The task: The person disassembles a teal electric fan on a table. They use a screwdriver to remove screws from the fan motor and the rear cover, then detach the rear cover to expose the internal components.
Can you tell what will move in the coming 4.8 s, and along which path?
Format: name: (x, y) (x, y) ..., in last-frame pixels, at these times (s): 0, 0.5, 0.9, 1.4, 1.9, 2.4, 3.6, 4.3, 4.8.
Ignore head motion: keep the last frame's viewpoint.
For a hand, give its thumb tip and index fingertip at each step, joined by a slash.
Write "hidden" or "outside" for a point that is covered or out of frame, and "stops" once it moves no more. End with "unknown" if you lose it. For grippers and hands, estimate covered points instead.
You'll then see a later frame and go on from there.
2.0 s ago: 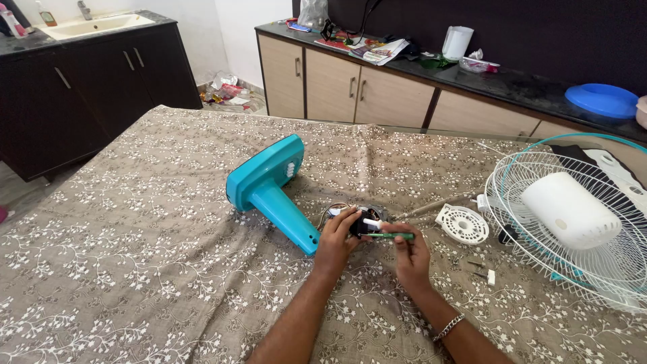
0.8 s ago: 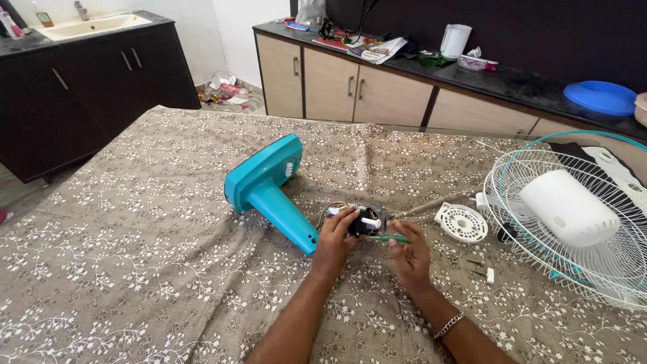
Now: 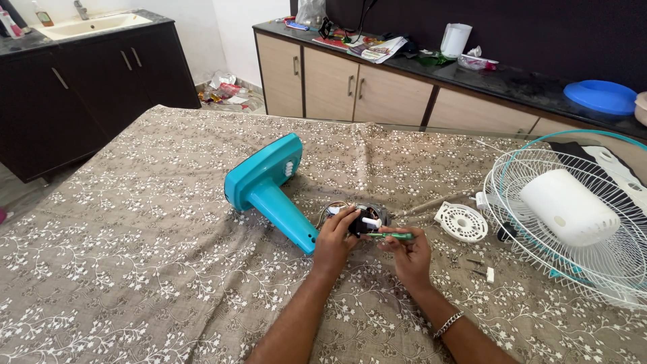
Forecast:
green screwdriver: (392, 236) (391, 235) (389, 239) (390, 237) (391, 235) (392, 232) (391, 235) (392, 233) (414, 227)
right hand: (392, 238)/(394, 231) (393, 239)/(397, 226) (388, 243)/(394, 227) (391, 241)/(395, 227) (393, 239)/(398, 220) (395, 237)/(399, 222) (393, 241)/(397, 226) (392, 240)/(398, 223) (411, 231)/(408, 220)

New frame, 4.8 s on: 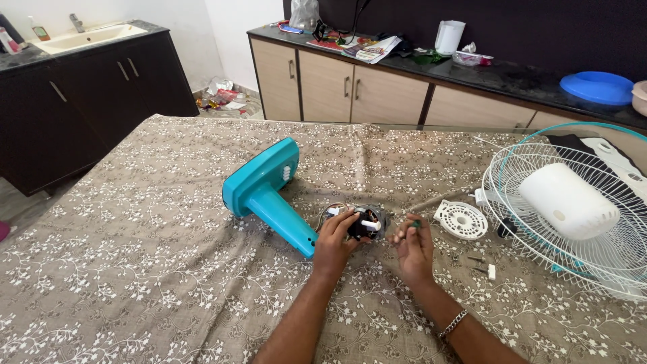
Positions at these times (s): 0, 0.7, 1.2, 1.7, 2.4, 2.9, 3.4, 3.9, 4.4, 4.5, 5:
green screwdriver: (412, 225) (379, 250) (382, 253) (382, 258) (383, 258) (418, 246) (462, 249) (461, 251) (465, 250) (465, 246) (419, 251)
left hand: (365, 240)/(357, 214) (367, 246)/(364, 221) (369, 250)/(365, 222) (365, 249)/(365, 221) (365, 250)/(366, 224) (367, 247)/(368, 223) (376, 249)/(366, 224) stops
right hand: (410, 230)/(407, 219) (369, 252)/(374, 245) (368, 255)/(370, 242) (364, 257)/(371, 245) (370, 257)/(372, 245) (403, 240)/(405, 234) (455, 253)/(451, 244) (462, 257)/(456, 246) (463, 254)/(459, 243) (462, 252)/(458, 243) (400, 258)/(402, 237)

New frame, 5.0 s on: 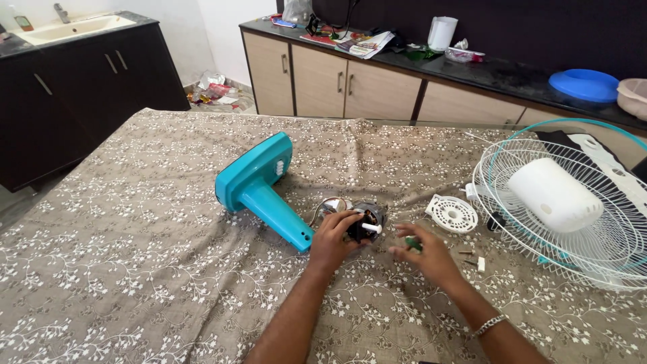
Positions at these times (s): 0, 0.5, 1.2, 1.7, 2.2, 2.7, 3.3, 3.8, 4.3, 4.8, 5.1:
green screwdriver: (412, 243) (385, 240) (382, 247) (387, 250) (387, 249) (386, 250) (380, 256) (383, 252) stops
left hand: (367, 244)/(359, 215) (366, 245)/(362, 216) (358, 236)/(357, 216) (357, 237)/(346, 215) stops
right hand: (393, 250)/(395, 229) (368, 239)/(369, 223) (367, 243)/(368, 233) (366, 249)/(372, 229) (367, 247)/(374, 233) (371, 242)/(373, 228) (377, 253)/(374, 232) (372, 244)/(376, 231) (371, 245)/(381, 228) (380, 242)/(379, 224) (374, 246)/(378, 233)

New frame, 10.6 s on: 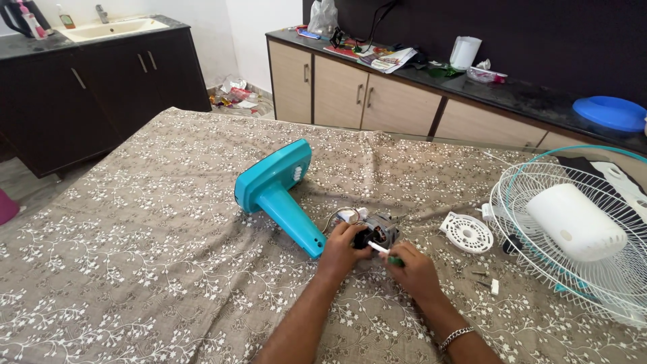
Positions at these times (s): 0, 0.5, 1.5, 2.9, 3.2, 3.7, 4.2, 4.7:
green screwdriver: (395, 261) (387, 264) (469, 248) (397, 262) (452, 240) (475, 246) (457, 242) (377, 250)
black plastic gearbox cover: (364, 240) (365, 238) (369, 248) (372, 252) (444, 237) (467, 258) (470, 257) (473, 257)
left hand: (369, 250)/(364, 226) (370, 249)/(364, 226) (369, 266)/(376, 228) (376, 265)/(375, 240) (372, 258)/(371, 235) (372, 257)/(371, 234) (374, 259)/(367, 229) (367, 257)/(358, 226)
right hand: (381, 261)/(390, 255) (375, 271)/(386, 256) (457, 253)/(468, 250) (390, 269)/(388, 262) (443, 240)/(450, 231) (465, 247)/(470, 245) (443, 240)/(451, 247) (366, 253)/(373, 239)

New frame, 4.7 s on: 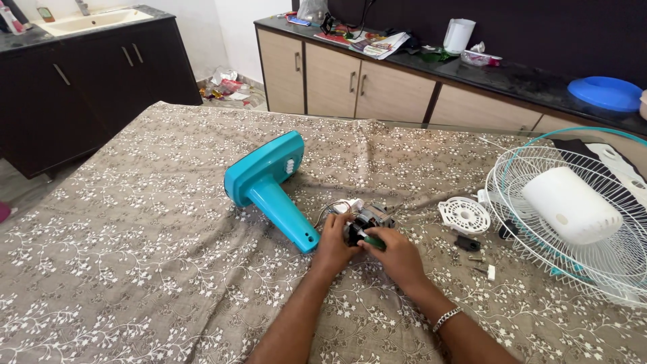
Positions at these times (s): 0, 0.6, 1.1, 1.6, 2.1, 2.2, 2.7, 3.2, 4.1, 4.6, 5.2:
green screwdriver: (372, 241) (370, 245) (369, 246) (391, 251) (398, 249) (399, 250) (401, 248) (401, 225) (382, 238) (391, 233) (425, 225)
white plastic gear shaft: (362, 234) hidden hidden (371, 232) (375, 239) (375, 239) (385, 260) stops
left hand: (362, 248)/(352, 217) (364, 248)/(355, 219) (362, 250)/(362, 221) (364, 241)/(356, 217) (358, 241)/(357, 215) (355, 236)/(347, 208) (361, 238)/(350, 213) (359, 237)/(352, 215) (362, 238)/(355, 221) (365, 244)/(364, 224) (370, 239)/(366, 223)
right hand: (360, 244)/(368, 230) (365, 245)/(364, 233) (369, 247)/(366, 235) (382, 250)/(384, 239) (389, 249)/(384, 238) (387, 249)/(383, 239) (392, 250)/(394, 259) (399, 223)/(393, 232) (375, 239)/(372, 235) (390, 228)/(383, 235) (416, 227)/(411, 222)

